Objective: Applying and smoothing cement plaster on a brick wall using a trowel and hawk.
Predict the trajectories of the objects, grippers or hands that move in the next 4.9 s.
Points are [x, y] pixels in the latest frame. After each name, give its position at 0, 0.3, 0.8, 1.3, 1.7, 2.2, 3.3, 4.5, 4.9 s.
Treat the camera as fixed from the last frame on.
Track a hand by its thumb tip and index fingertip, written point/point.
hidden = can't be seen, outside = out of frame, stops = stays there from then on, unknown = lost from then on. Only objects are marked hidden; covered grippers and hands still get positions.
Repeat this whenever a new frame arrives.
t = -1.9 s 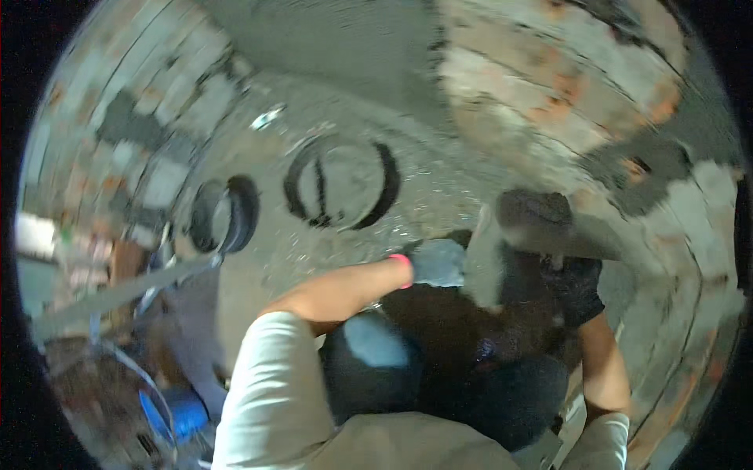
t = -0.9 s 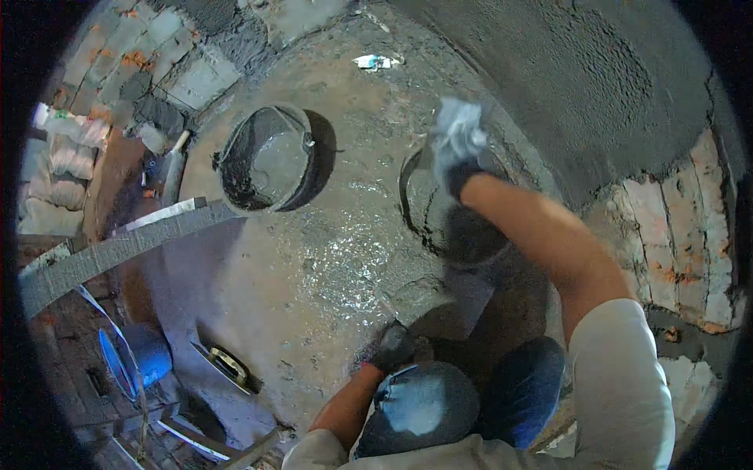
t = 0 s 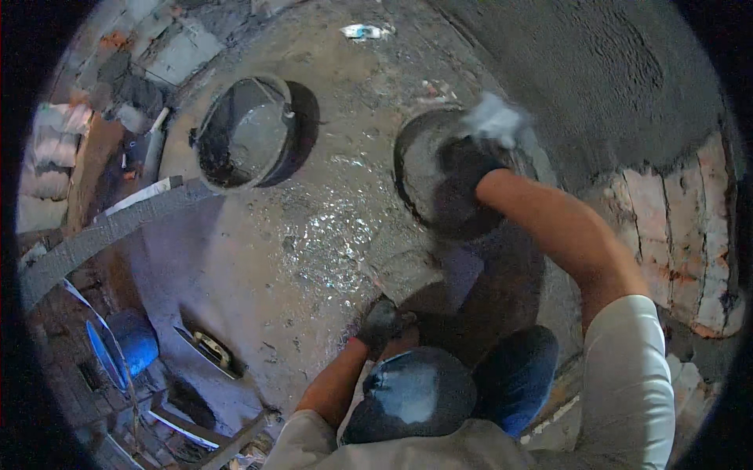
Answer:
plastering hawk with orange handle: [424, 270] [423, 269] [444, 281] [587, 287] [634, 301] [607, 341] [617, 326] [591, 337] [603, 329]
steel plastering trowel: [492, 127] [518, 151] [602, 262] [601, 351] [633, 370] [617, 372] [609, 391] [603, 369] [632, 345]
left hand: [415, 321]/[397, 320] [418, 320]/[414, 308] [420, 331]/[421, 326] [535, 334]/[536, 331] [596, 343]/[591, 345] [573, 372]/[571, 378] [584, 352]/[577, 358] [564, 369]/[559, 374] [574, 352]/[568, 353]
right hand: [448, 172]/[455, 158] [476, 213]/[477, 192] [591, 306]/[588, 287] [587, 369]/[595, 362] [620, 373]/[626, 368] [616, 362]/[617, 360] [593, 401]/[598, 399] [593, 369]/[600, 361] [609, 351]/[612, 351]

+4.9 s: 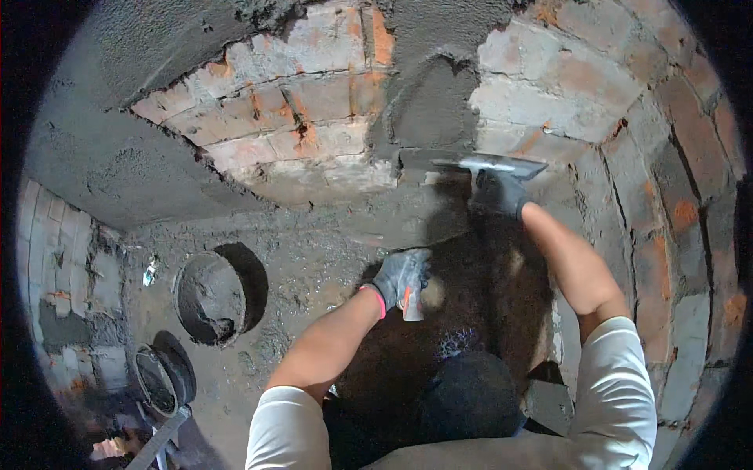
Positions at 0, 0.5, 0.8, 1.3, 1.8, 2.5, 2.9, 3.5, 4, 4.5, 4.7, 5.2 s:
plastering hawk with orange handle: [409, 217] [396, 223] [408, 223] [409, 230] [405, 228] [375, 233] [341, 236] [348, 238] [256, 272] [260, 288] [291, 270] [258, 288]
steel plastering trowel: [473, 164] [502, 133] [487, 181] [488, 187] [460, 186] [466, 258] [401, 223] [451, 226] [464, 237] [470, 170] [489, 166] [444, 224]
left hand: [419, 267]/[414, 274] [425, 261]/[423, 270] [426, 260]/[426, 268] [428, 265]/[424, 272] [430, 263]/[426, 268] [373, 292]/[377, 295] [350, 296]/[358, 297] [350, 293]/[340, 292] [270, 338]/[274, 326] [279, 332]/[285, 336] [298, 322]/[304, 323] [270, 336]/[278, 336]
right hand: [462, 205]/[471, 197] [506, 186]/[512, 176] [491, 191]/[498, 183] [480, 217]/[486, 209] [456, 216]/[465, 201] [468, 278]/[475, 259] [395, 273]/[409, 255] [427, 240]/[431, 219] [462, 265]/[461, 248] [474, 202]/[476, 201] [487, 195]/[490, 195] [440, 238]/[447, 216]

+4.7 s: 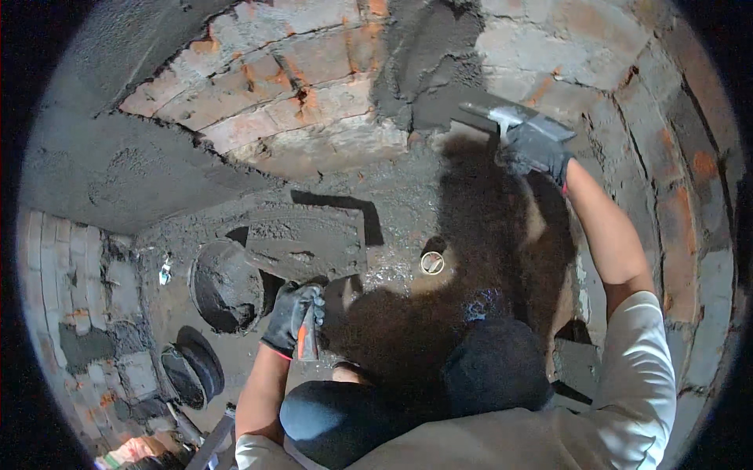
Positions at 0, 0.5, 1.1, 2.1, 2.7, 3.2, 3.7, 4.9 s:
plastering hawk with orange handle: [306, 243] [273, 266] [281, 260] [389, 218] [410, 199] [403, 206] [381, 204] [405, 231]
steel plastering trowel: [506, 117] [463, 182] [484, 132] [473, 167] [449, 163] [433, 174] [432, 203] [493, 214]
left hand: [318, 297]/[324, 298] [290, 315]/[299, 313] [295, 313]/[301, 315] [393, 255]/[396, 260] [428, 234]/[428, 238] [421, 240]/[424, 246] [380, 284]/[388, 281] [368, 279]/[356, 276]
right hand: [507, 148]/[510, 148] [460, 197]/[466, 173] [481, 170]/[489, 159] [471, 200]/[480, 183] [453, 194]/[460, 181] [437, 218]/[445, 206] [446, 235]/[455, 202] [471, 225]/[477, 193]

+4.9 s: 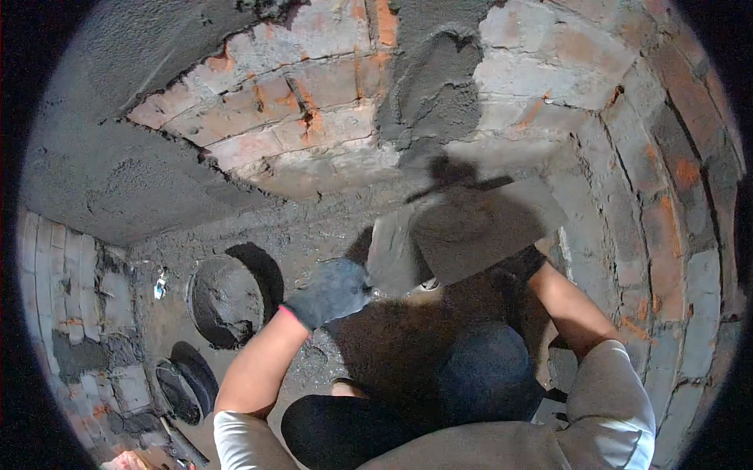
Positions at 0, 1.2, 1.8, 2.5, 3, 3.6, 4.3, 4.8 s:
plastering hawk with orange handle: [406, 247] [405, 202] [320, 232] [325, 340] [297, 349] [300, 350] [299, 346] [295, 347]
steel plastering trowel: [488, 229] [479, 87] [372, 199] [205, 271] [197, 285] [206, 291] [210, 285] [225, 290]
left hand: [372, 292]/[359, 290] [431, 233]/[427, 240] [352, 287]/[367, 283] [359, 375]/[360, 369] [317, 372]/[317, 361] [323, 378]/[327, 383] [322, 381]/[321, 377] [324, 389]/[326, 385]
right hand: [468, 240]/[473, 209] [487, 133]/[499, 125] [390, 247]/[380, 213] [222, 302]/[221, 288] [220, 328]/[222, 317] [229, 312]/[227, 305] [231, 325]/[230, 315] [247, 327]/[240, 319]

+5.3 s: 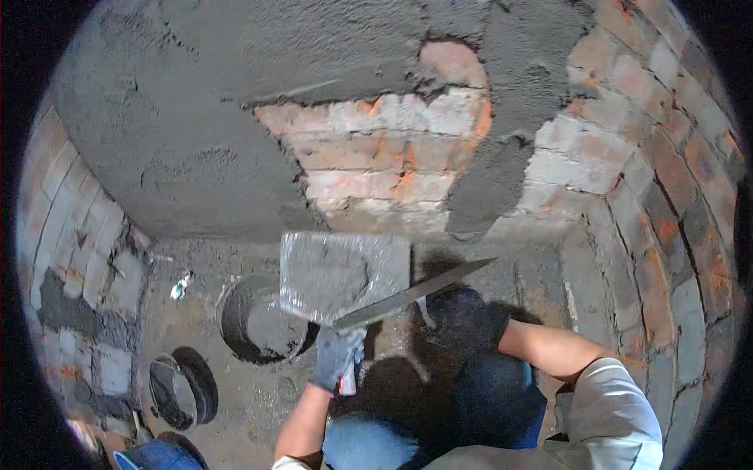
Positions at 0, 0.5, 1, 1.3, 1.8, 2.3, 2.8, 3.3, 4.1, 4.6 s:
plastering hawk with orange handle: [345, 276] [441, 242] [488, 171] [495, 172] [480, 173] [484, 193] [395, 236] [182, 343] [214, 287] [216, 283]
steel plastering trowel: [414, 294] [536, 166] outside hidden outside outside [528, 101] [385, 288] [330, 284] [307, 279]
left hand: [358, 336]/[364, 335] [441, 289]/[438, 277] [508, 237]/[510, 233] [520, 237]/[519, 236] [503, 240]/[503, 244] [500, 254]/[499, 266] [415, 288]/[426, 281] [219, 360]/[222, 354] [266, 319]/[264, 316] [260, 328]/[262, 319]
right hand: [430, 325]/[432, 309] [554, 180]/[530, 137] outside outside [632, 24]/[624, 19] outside [569, 141]/[555, 137] [420, 304]/[419, 302] [329, 307]/[333, 307] [304, 315]/[304, 309]

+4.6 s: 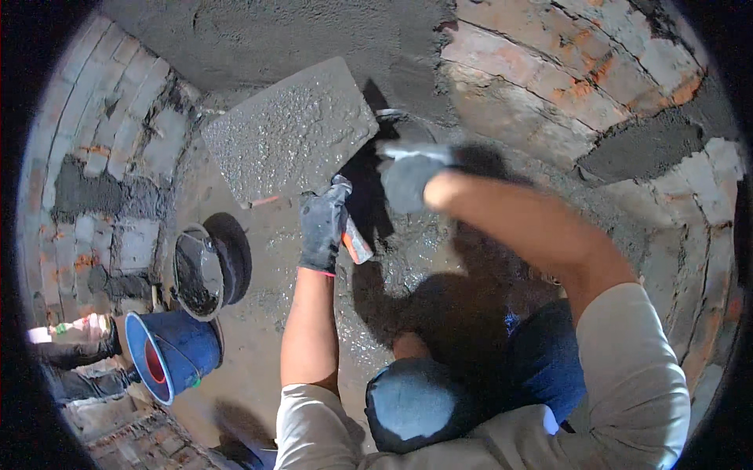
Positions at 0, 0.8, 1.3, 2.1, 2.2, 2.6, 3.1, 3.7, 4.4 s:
plastering hawk with orange handle: [292, 133] [284, 144] [308, 140] [294, 198] [286, 203] [220, 251] [440, 159] [547, 144] [631, 153]
steel plastering trowel: [418, 153] [423, 170] [450, 179] [417, 236] [409, 228] [385, 194] [534, 123] [635, 126] hidden
left hand: [339, 201]/[345, 189] [354, 194]/[358, 184] [369, 199]/[372, 184] [367, 243]/[365, 235] [365, 244]/[363, 237] [285, 286]/[294, 276] [473, 219]/[480, 225] [563, 230]/[560, 229] [607, 233]/[606, 232]
right hand: [401, 197]/[402, 188] [435, 192]/[436, 187] [451, 213]/[455, 210] [425, 272]/[429, 267] [422, 277]/[425, 273] [408, 224]/[411, 231] [514, 198]/[522, 189] [625, 204]/[622, 185] [711, 143]/[707, 139]

